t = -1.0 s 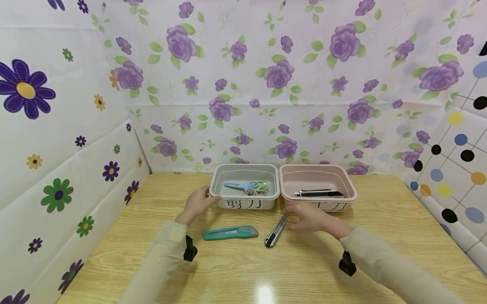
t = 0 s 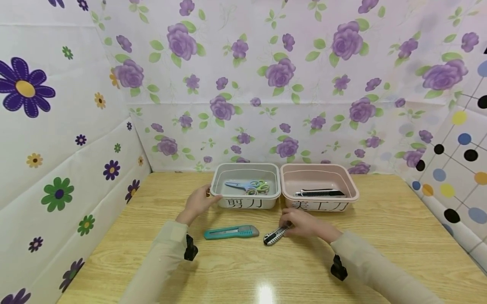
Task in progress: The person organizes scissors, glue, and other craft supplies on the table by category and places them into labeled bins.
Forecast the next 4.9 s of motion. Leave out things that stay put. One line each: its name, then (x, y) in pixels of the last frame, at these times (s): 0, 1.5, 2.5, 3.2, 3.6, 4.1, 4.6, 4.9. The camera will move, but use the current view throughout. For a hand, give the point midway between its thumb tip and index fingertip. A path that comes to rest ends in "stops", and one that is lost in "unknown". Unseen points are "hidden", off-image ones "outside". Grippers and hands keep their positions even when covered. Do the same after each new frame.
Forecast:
silver and black utility knife: (278, 234) (286, 233) (291, 217) (294, 206) (299, 195) (305, 189) (311, 184) (313, 183)
right hand: (278, 229) (291, 231) (296, 217) (299, 206) (304, 197) (309, 189) (314, 184) (316, 183)

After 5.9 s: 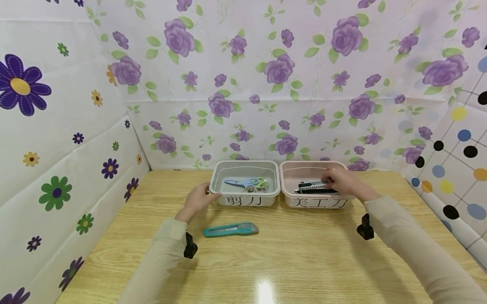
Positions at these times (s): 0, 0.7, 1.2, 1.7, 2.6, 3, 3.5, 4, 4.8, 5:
right hand: (318, 184) (317, 184) (315, 181) (310, 177) (291, 188) (275, 198) (250, 218) (240, 225) (236, 228) (237, 228)

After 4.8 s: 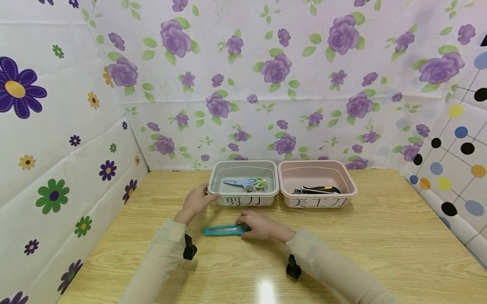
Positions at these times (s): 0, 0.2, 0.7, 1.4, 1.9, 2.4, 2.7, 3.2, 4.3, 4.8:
teal utility knife: (230, 230) (231, 230) (237, 232) (256, 229) (277, 219) (296, 209) (303, 202) (309, 189) (318, 183) (311, 183)
right hand: (235, 228) (236, 228) (243, 228) (264, 227) (284, 217) (301, 209) (311, 200) (317, 188) (325, 181) (317, 182)

